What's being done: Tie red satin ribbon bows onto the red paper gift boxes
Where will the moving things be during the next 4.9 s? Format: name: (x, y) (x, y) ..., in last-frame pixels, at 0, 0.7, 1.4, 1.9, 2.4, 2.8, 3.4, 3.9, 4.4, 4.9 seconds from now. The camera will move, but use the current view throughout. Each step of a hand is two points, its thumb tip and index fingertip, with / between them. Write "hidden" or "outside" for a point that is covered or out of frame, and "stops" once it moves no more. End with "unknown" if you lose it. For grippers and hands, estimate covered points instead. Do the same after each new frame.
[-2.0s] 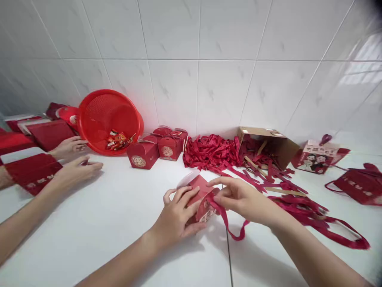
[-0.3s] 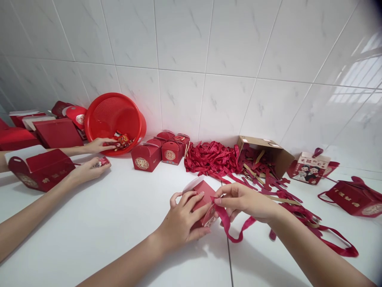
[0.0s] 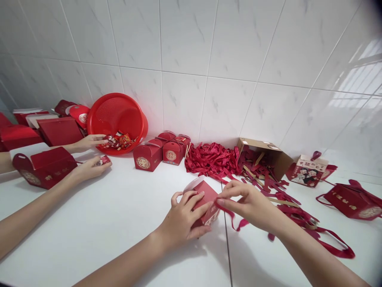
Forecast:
red gift box with gold cord handles: (203, 204) (209, 209) (215, 219) (211, 228) (218, 237) (219, 235) (219, 233) stops
red satin ribbon: (233, 219) (232, 222) (231, 224) (231, 226) (234, 230) (208, 207) (219, 218) (221, 216) (228, 222) (228, 224)
left hand: (211, 228)/(212, 204) (222, 235)/(216, 209) (219, 229)/(208, 215) (199, 202)/(189, 215) (200, 198)/(192, 217) (159, 203)/(154, 212) (208, 201)/(198, 212) (212, 204)/(198, 217) (210, 211)/(193, 218) (211, 213)/(194, 220)

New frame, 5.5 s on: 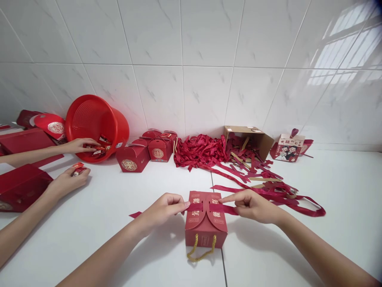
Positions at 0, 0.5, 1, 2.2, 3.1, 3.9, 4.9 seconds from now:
red gift box with gold cord handles: (205, 219) (205, 219) (199, 218) (201, 215) (201, 210) (201, 210) (202, 216)
red satin ribbon: (215, 208) (216, 207) (211, 207) (202, 201) (199, 189) (200, 187) (185, 177)
left hand: (193, 203)/(180, 215) (187, 202)/(175, 213) (181, 202)/(168, 212) (183, 209)/(170, 216) (175, 229)/(178, 228) (152, 170)/(155, 164) (181, 136)/(183, 139)
right hand: (238, 212)/(218, 202) (250, 217)/(244, 207) (248, 217)/(248, 210) (223, 214)/(216, 212) (227, 220)/(225, 224) (240, 175)/(239, 168) (230, 131)/(231, 132)

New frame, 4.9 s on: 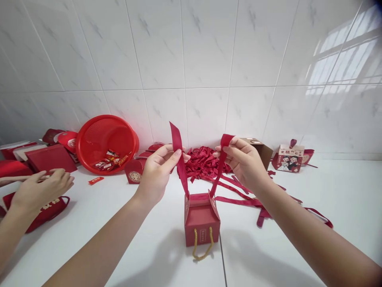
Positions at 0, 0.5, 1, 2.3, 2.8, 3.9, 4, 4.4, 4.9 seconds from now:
red gift box with gold cord handles: (201, 220) (200, 222) (201, 220) (202, 220) (202, 220) (203, 217) (204, 218) (210, 229) (205, 225)
red satin ribbon: (186, 185) (198, 162) (195, 177) (201, 203) (202, 204) (203, 205) (203, 206) (204, 201) (204, 202)
left hand: (183, 150)/(185, 153) (203, 168)/(200, 176) (189, 173)/(193, 187) (186, 204)/(189, 202) (192, 206)/(193, 202) (182, 202)/(181, 209) (182, 213)/(180, 217) (200, 201)/(206, 206) (198, 207)/(208, 211)
right hand: (223, 146)/(226, 146) (199, 167)/(199, 168) (214, 174)/(202, 180) (213, 203)/(206, 192) (204, 217)/(202, 206) (226, 207)/(236, 218) (227, 207)/(233, 218) (209, 200)/(212, 210) (209, 212)/(213, 213)

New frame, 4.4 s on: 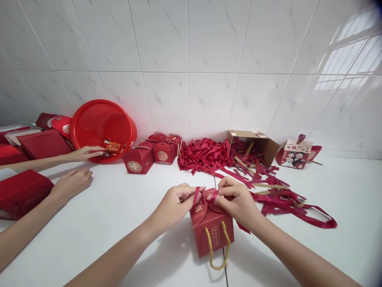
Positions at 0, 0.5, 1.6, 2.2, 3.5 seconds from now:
red gift box with gold cord handles: (212, 225) (207, 220) (206, 216) (199, 217) hidden
red satin ribbon: (206, 195) (206, 196) (204, 200) (199, 201) hidden
left hand: (202, 196)/(208, 200) (200, 201)/(210, 205) (194, 192)/(188, 202) (185, 197)/(183, 205) (179, 203)/(182, 188)
right hand: (212, 194)/(214, 205) (212, 206)/(216, 207) (226, 205)/(232, 211) (221, 215)/(219, 196) unknown

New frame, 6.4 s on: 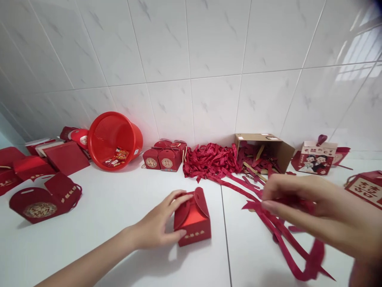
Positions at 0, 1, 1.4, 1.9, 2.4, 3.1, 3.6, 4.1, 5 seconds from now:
red gift box with round gold emblem: (192, 218) (209, 229) (209, 229) (209, 231) (209, 233) (209, 233) (210, 235) (211, 245) (207, 229)
red satin ribbon: hidden (267, 251) (266, 252) (266, 253) (263, 251) (262, 256) (256, 258) (256, 260) (228, 240)
left hand: (183, 230)/(192, 195) (203, 251)/(199, 203) (203, 253)/(197, 204) unknown

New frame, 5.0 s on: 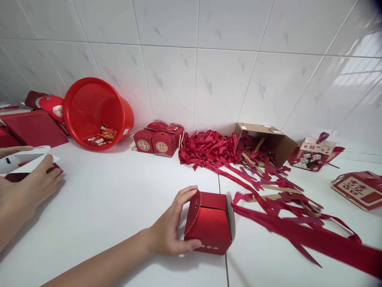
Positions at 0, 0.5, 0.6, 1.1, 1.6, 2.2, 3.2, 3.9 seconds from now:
red gift box with round gold emblem: (209, 222) (206, 219) (207, 221) (200, 226) (198, 227) (203, 227) (209, 250) (214, 251)
red satin ribbon: (237, 239) (223, 228) (220, 226) (220, 239) (218, 239) (220, 220) (219, 220) (236, 226)
left hand: (198, 247)/(195, 193) (196, 235)/(187, 181) (197, 238)/(186, 181) (190, 230)/(195, 193) (193, 242)/(191, 193) (175, 202)/(171, 211) unknown

